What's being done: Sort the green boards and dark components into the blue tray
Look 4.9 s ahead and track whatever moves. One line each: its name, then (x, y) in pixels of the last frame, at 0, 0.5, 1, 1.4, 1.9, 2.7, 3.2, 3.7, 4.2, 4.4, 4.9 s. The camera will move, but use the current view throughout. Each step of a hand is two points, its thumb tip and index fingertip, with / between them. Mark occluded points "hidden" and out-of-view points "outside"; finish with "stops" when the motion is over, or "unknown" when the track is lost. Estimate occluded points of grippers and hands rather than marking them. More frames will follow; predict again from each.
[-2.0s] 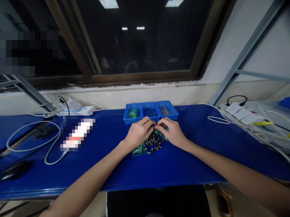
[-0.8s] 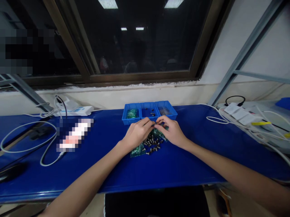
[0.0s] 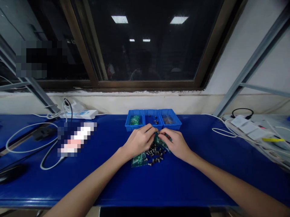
small dark component: (158, 131) (158, 134) (156, 122) hidden hidden hidden hidden hidden hidden hidden hidden
left hand: (155, 134)/(157, 132) (159, 138)/(156, 138) (147, 127)/(149, 125) (150, 131)/(151, 130) (151, 134)/(152, 134) (153, 137)/(152, 136) (154, 136)/(152, 135) (156, 136)/(154, 135) (156, 134)/(154, 132) (156, 133)/(154, 133) (157, 133)/(156, 132)
right hand: (159, 135)/(159, 138) (160, 134)/(159, 136) (159, 116)/(161, 115) (157, 140)/(157, 142) (156, 144)/(156, 146) (158, 136)/(158, 138) (157, 135)/(157, 135) (157, 134)/(157, 134) (159, 131)/(158, 130) (158, 132)/(158, 132) (160, 130)/(159, 131)

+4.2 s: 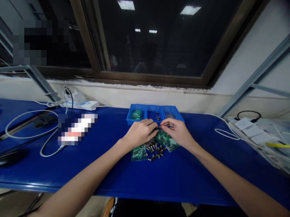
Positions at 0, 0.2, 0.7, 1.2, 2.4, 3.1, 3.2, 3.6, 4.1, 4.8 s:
right hand: (161, 127)/(160, 126) (160, 128)/(159, 128) (162, 126)/(161, 127) (161, 127)/(160, 127) (158, 129)/(157, 127) (159, 127)/(155, 127) (159, 127)/(155, 127) (160, 128)/(156, 128) (158, 128)/(156, 129) (157, 127)/(154, 131)

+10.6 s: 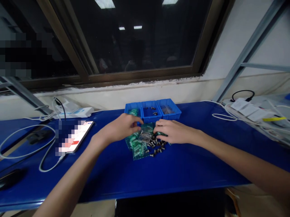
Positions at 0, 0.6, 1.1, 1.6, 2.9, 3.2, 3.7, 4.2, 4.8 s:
left hand: (139, 127)/(142, 126) (149, 122)/(153, 121) (155, 129)/(155, 126) (156, 129)/(154, 127) (155, 126)/(156, 123) (155, 126)/(155, 125) stops
right hand: (158, 138)/(156, 136) (159, 137)/(160, 139) (162, 125)/(162, 127) (159, 125)/(159, 128) (158, 125)/(159, 129) (159, 124)/(155, 122) (159, 125)/(157, 125) stops

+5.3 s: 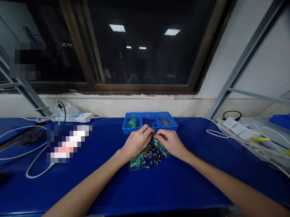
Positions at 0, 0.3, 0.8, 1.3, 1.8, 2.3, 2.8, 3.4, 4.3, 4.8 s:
small dark component: (154, 134) (155, 134) (155, 133) (153, 119) hidden hidden hidden hidden hidden hidden
green circuit board in a clear bag: hidden hidden hidden (158, 141) (158, 141) (158, 136) (157, 134) (154, 129) (156, 130) (134, 121)
left hand: (152, 135)/(154, 133) (154, 136)/(154, 134) (155, 136)/(152, 138) (145, 126)/(145, 125) (146, 134)/(148, 132) (147, 133)/(150, 131) (149, 134)/(150, 132) (148, 131)/(147, 131) (151, 134)/(153, 130) (132, 118)/(130, 112)
right hand: (155, 135)/(157, 140) (155, 134)/(158, 138) (157, 135)/(156, 136) (157, 122)/(153, 119) (159, 135)/(157, 134) (161, 128)/(159, 129) (161, 127)/(159, 127) (157, 130)/(159, 135) (157, 133)/(158, 136) (158, 130)/(157, 130)

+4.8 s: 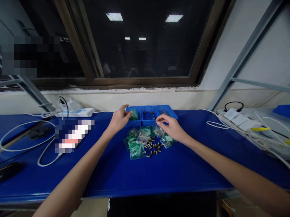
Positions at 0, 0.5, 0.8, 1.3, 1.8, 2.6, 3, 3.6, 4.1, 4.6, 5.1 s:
left hand: (131, 112)/(130, 105) (139, 118)/(143, 116) (147, 127)/(150, 126) (147, 128)/(150, 128) (152, 131)/(151, 130) (151, 130)/(150, 130) (151, 131)/(150, 131) (153, 130)/(151, 128) (152, 128)/(153, 126) (152, 129)/(153, 126) (152, 129)/(150, 129)
right hand: (158, 122)/(156, 123) (154, 135)/(152, 135) (154, 138)/(153, 139) (154, 137)/(154, 138) (155, 129)/(154, 130) (154, 131)/(153, 130) (154, 131)/(153, 130) (156, 128)/(155, 132) (154, 130)/(156, 134) (154, 128)/(155, 131) (157, 128)/(150, 127)

